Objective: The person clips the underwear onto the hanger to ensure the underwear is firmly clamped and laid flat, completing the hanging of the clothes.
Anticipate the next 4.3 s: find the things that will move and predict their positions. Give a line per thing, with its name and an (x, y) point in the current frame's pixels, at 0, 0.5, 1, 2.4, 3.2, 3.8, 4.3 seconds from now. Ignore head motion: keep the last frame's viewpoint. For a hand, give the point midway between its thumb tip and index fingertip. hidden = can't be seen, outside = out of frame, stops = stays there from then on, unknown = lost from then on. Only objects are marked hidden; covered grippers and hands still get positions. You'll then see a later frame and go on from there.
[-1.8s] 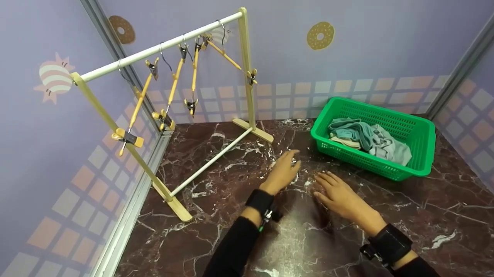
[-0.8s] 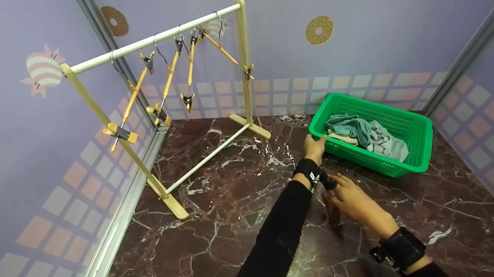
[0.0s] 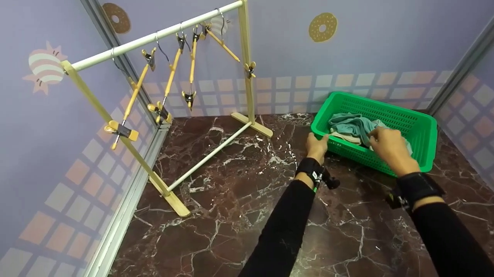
teal underwear: (354, 125) (354, 125) (354, 125) (348, 127) (349, 127) (357, 125) (366, 142)
right hand: (367, 133) (365, 139) (365, 132) (348, 129) (354, 125) (362, 104) (366, 121)

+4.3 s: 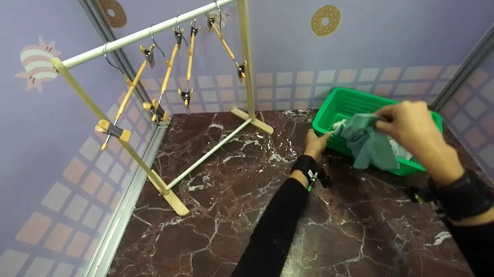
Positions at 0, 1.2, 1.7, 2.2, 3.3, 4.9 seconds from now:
teal underwear: (368, 142) (333, 185) (333, 191) (328, 191) (315, 191) (316, 191)
left hand: (318, 127) (317, 130) (317, 171) (287, 161) (297, 175) (296, 194)
right hand: (369, 120) (315, 206) (323, 228) (307, 235) (321, 158) (344, 201)

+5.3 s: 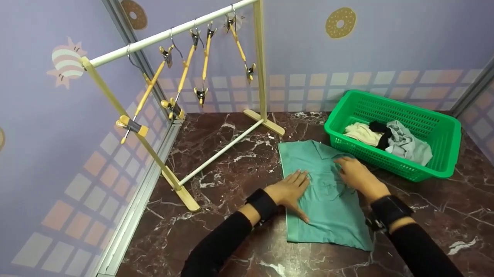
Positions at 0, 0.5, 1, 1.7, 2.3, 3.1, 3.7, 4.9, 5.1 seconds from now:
teal underwear: (325, 194) (321, 192) (317, 194) (314, 196) (314, 196) (314, 192) (315, 193) (310, 187) (310, 187)
right hand: (333, 164) (326, 157) (322, 155) (322, 150) (321, 147) (322, 183) (319, 181) (292, 178) (281, 173)

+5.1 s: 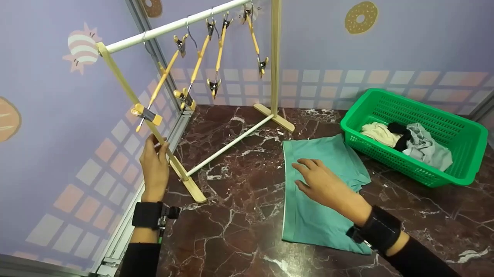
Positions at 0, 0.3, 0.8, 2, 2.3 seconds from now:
right hand: (290, 169) (256, 156) (174, 123) (159, 77) unknown

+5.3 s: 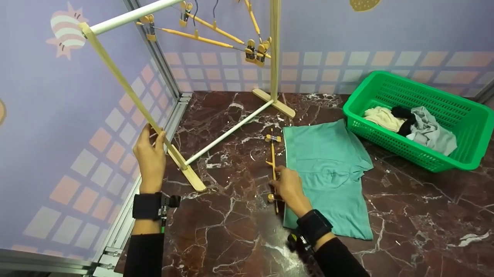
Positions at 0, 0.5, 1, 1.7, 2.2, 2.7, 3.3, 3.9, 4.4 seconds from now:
left hand: (158, 123) (157, 124) (158, 124) (237, 172) (267, 192) (267, 191) (272, 193) stops
right hand: (269, 172) (267, 174) (277, 182) (283, 215) (285, 205) (290, 204) (291, 195) (290, 195) (292, 190)

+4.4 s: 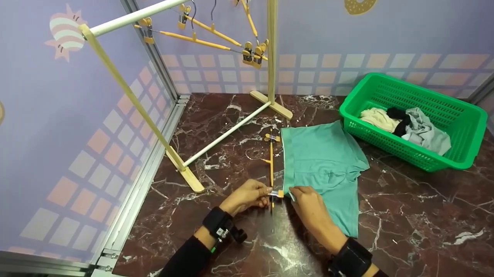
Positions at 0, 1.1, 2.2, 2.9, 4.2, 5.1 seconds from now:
right hand: (290, 190) (288, 195) (285, 184) (281, 189) (329, 217) (278, 205)

